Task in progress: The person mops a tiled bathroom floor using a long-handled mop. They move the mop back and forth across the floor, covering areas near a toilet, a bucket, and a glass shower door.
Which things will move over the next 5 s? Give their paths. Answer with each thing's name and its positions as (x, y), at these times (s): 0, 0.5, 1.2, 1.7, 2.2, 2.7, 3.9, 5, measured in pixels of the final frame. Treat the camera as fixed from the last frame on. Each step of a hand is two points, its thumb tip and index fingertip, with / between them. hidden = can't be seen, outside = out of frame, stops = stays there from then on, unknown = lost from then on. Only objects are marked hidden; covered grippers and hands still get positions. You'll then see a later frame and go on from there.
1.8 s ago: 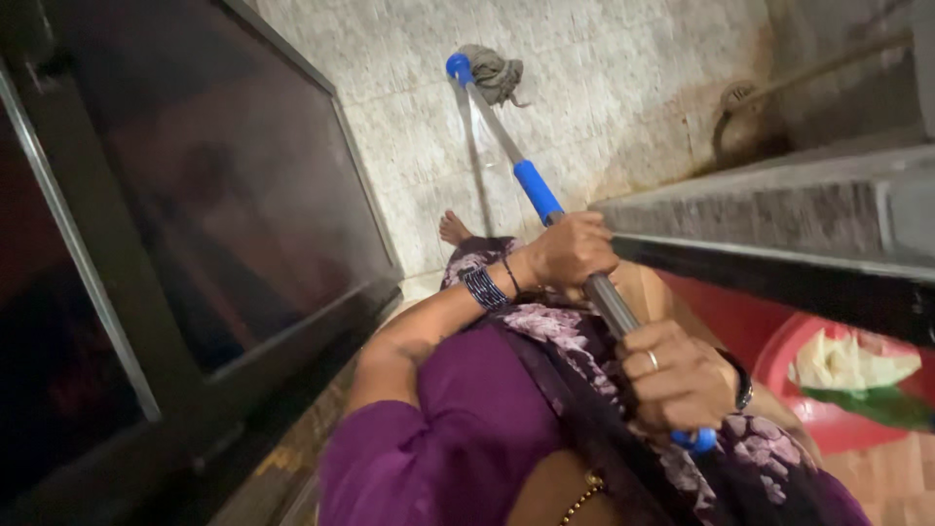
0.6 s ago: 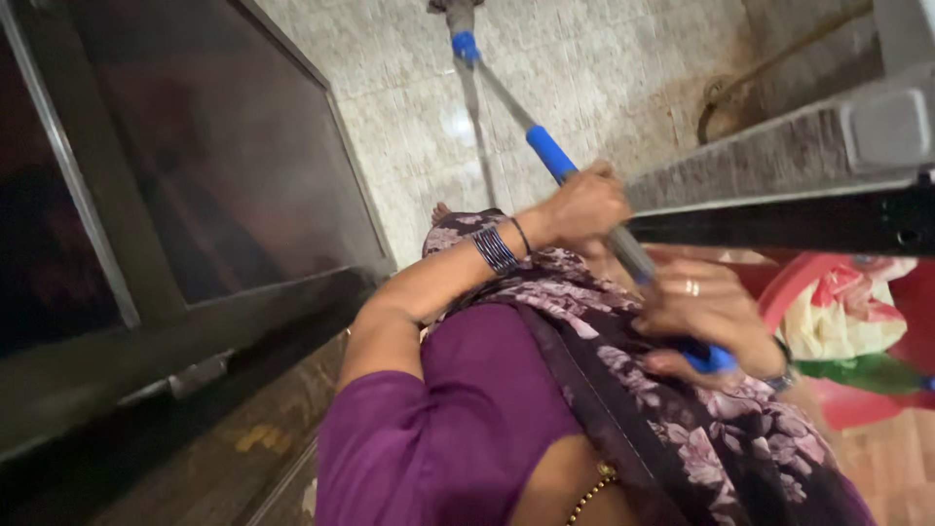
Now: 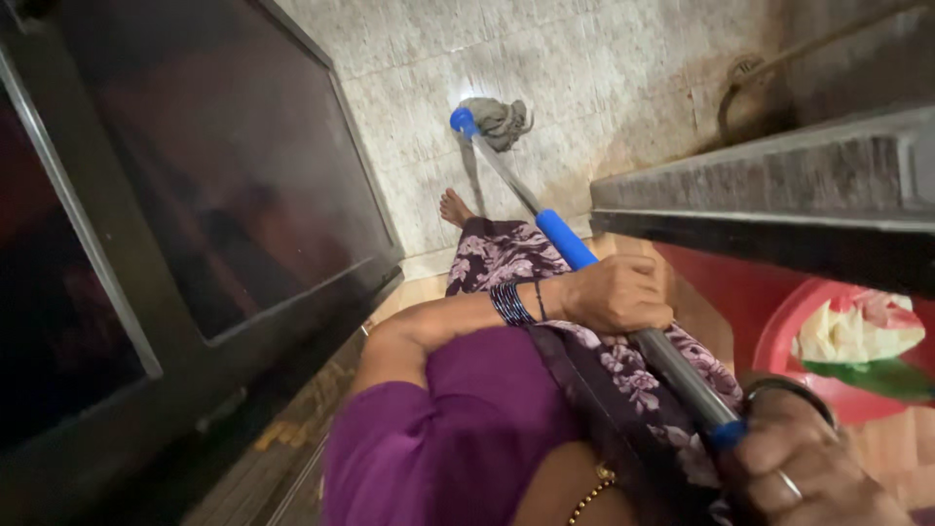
string mop with blue and steel handle: (564, 240) (474, 14) (543, 134) (577, 260) (495, 108) (446, 18) (541, 192) (539, 196)
left hand: (646, 331)/(652, 322) (534, 96)/(521, 89) (595, 216)/(596, 197) (649, 333)/(649, 320) (578, 188)/(559, 182) (479, 108)/(486, 82) (620, 275)/(611, 265) (643, 257)/(622, 245)
right hand: (801, 515)/(831, 503) (533, 191)/(551, 179) (634, 356)/(639, 321) outside (583, 296)/(619, 296) (486, 181)/(499, 162) (733, 447)/(718, 432) (735, 452)/(735, 408)

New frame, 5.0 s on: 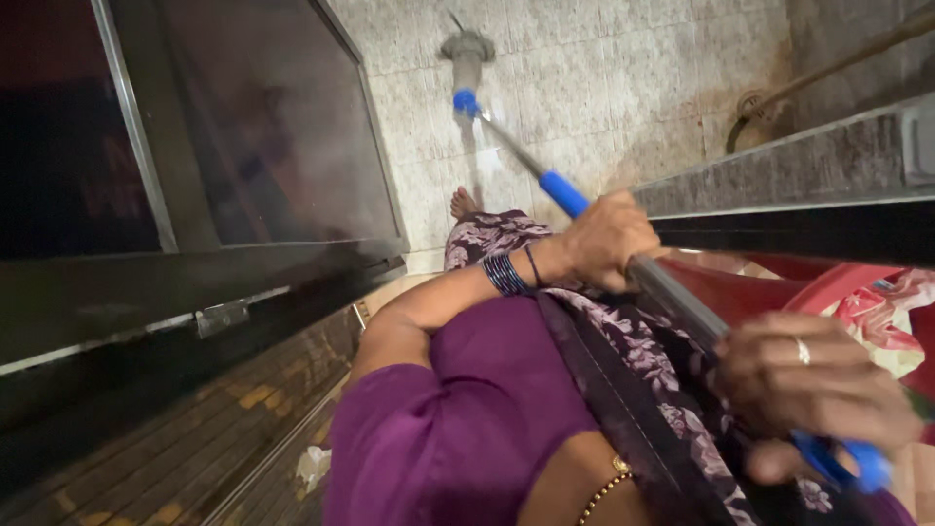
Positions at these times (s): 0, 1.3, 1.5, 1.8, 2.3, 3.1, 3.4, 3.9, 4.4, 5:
string mop with blue and steel handle: (564, 194) outside outside (527, 109) (495, 71) outside outside (499, 31) outside outside
left hand: (655, 274)/(635, 260) (461, 49)/(466, 20) (503, 92)/(507, 74) (593, 207)/(591, 190) (597, 178)/(587, 160) outside (517, 32)/(502, 6) (578, 162)/(587, 134) (557, 75)/(534, 65) outside
right hand: (740, 458)/(743, 417) (461, 135)/(473, 115) (516, 179)/(523, 163) (639, 383)/(627, 349) (573, 346)/(629, 331) (468, 62)/(482, 48) (474, 129)/(485, 104) (548, 286)/(553, 252) (505, 190)/(542, 172) (459, 63)/(464, 37)

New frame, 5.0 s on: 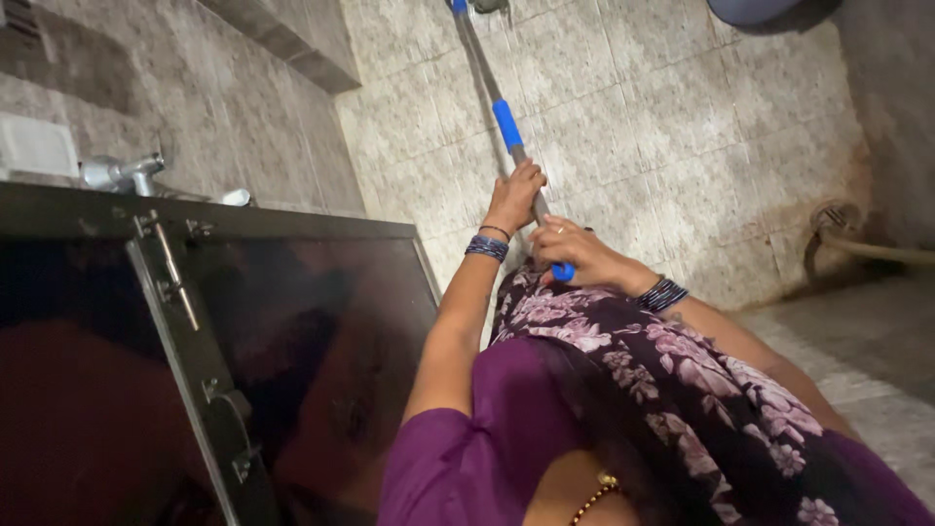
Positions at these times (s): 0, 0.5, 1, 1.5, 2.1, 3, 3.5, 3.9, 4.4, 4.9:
string mop with blue and steel handle: (507, 126) (587, 227) (607, 314) (558, 183) (546, 166) (573, 232) (550, 111) (572, 162) (589, 321) (549, 224)
left hand: (538, 199)/(544, 184) (639, 305)/(639, 286) (698, 397)/(692, 382) (626, 258)/(606, 253) (578, 236)/(577, 219) (630, 303)/(616, 292) (559, 204)/(574, 167) (590, 240)/(597, 215) (675, 419)/(674, 394) (634, 304)/(622, 293)
right hand: (541, 287)/(542, 267) (654, 424)/(669, 405) outside (593, 368)/(619, 361) (577, 310)/(566, 299) (603, 454)/(639, 423) (553, 279)/(559, 260) (569, 338)/(578, 310) outside (632, 425)/(666, 423)

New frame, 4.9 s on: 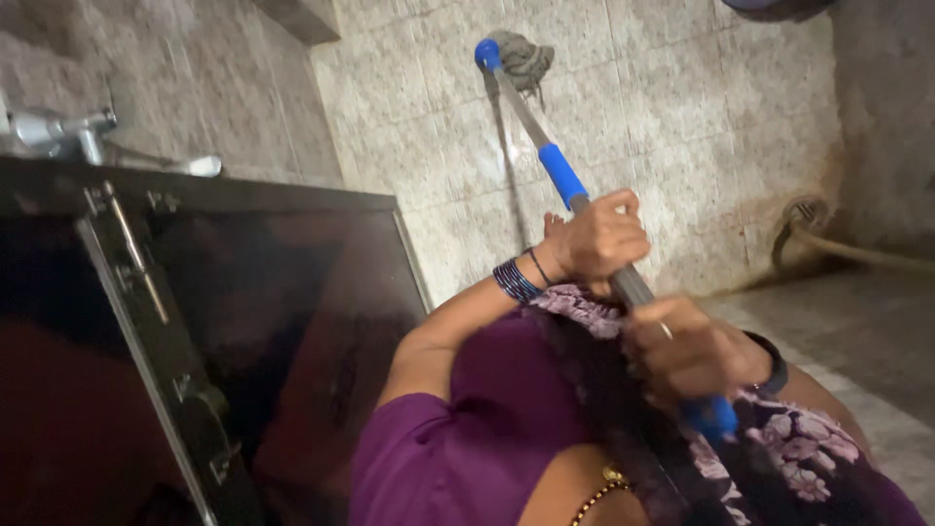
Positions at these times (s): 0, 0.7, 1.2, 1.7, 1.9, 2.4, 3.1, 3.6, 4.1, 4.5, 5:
string mop with blue and steel handle: (561, 174) (495, 9) (550, 103) (499, 73) (486, 18) outside (549, 40) (473, 43) outside outside (501, 41)
left hand: (642, 267)/(630, 256) (516, 116)/(526, 79) (614, 194)/(601, 175) (594, 170)/(567, 160) (579, 128)/(555, 117) outside (612, 140)/(597, 125) (575, 149)/(562, 139) (526, 19)/(509, 20) (482, 38)/(486, 24) (587, 132)/(566, 126)
right hand: (643, 387)/(679, 386) (512, 183)/(511, 152) (605, 331)/(596, 265) (555, 285)/(565, 259) (529, 223)/(551, 202) (516, 28)/(534, 17) (600, 241)/(615, 226) (560, 210)/(588, 205) (496, 79)/(515, 69) (489, 103)/(478, 93) (594, 268)/(600, 235)

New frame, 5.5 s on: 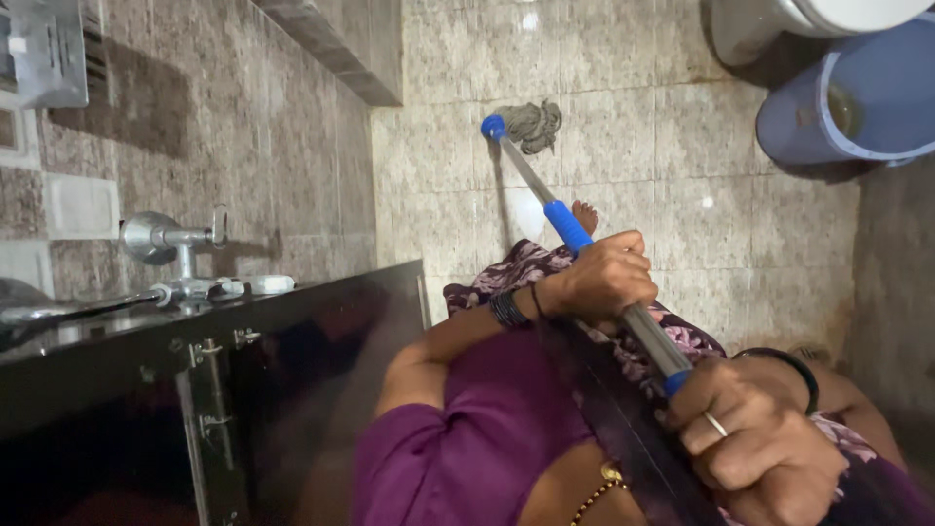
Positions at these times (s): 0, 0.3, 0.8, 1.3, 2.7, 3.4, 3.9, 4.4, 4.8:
string mop with blue and steel handle: (567, 226) (541, 152) (517, 93) (571, 179) (540, 158) (620, 254) (624, 278) (556, 131) (560, 126)
left hand: (655, 322)/(624, 303) (632, 248)/(601, 236) (545, 167)/(548, 154) (601, 255)/(607, 231) (584, 219)/(571, 210) (668, 312)/(666, 298) (715, 380)/(682, 352) (612, 212)/(592, 213) (573, 195)/(587, 174)
right hand: (729, 503)/(754, 488) (685, 357)/(701, 356) (566, 257)/(561, 243) (636, 344)/(633, 337) (591, 317)/(602, 305) (719, 472)/(733, 454) outside (599, 312)/(608, 298) (594, 301)/(610, 285)

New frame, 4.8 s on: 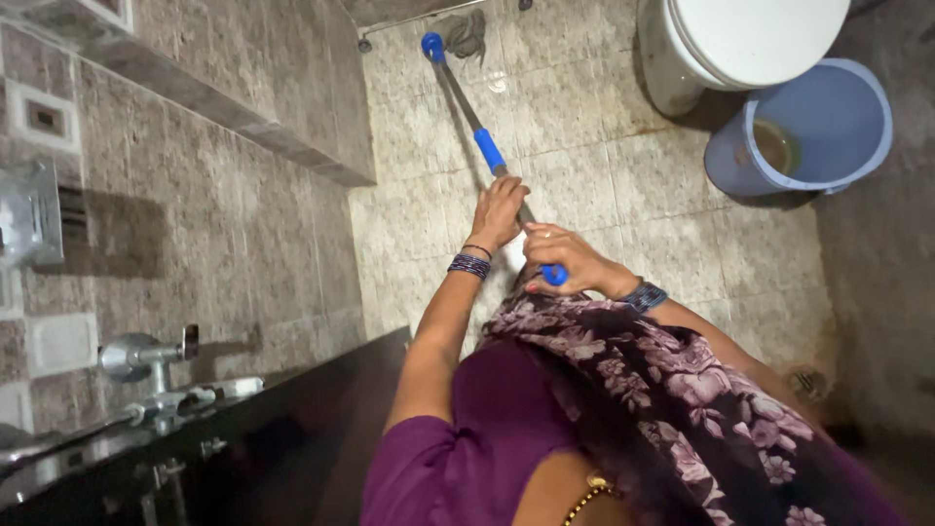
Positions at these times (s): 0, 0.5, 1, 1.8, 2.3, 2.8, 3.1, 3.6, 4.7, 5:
string mop with blue and steel handle: (488, 149) (615, 282) (571, 249) (578, 135) (651, 210) (677, 305) (668, 236) (614, 111) (707, 308) (678, 216)
left hand: (519, 211)/(527, 191) (670, 345)/(696, 335) (612, 337)/(642, 316) (580, 196)/(597, 183) (658, 278)/(673, 265) (703, 382)/(696, 370) (692, 307)/(688, 302) (619, 181)/(634, 156) (786, 392)/(763, 376) (718, 296)/(728, 286)
right hand: (528, 289)/(540, 273) outside (668, 486)/(684, 459) (589, 298)/(604, 290) (694, 411)/(717, 412) outside (745, 493)/(774, 481) (633, 294)/(650, 270) outside (779, 462)/(801, 454)

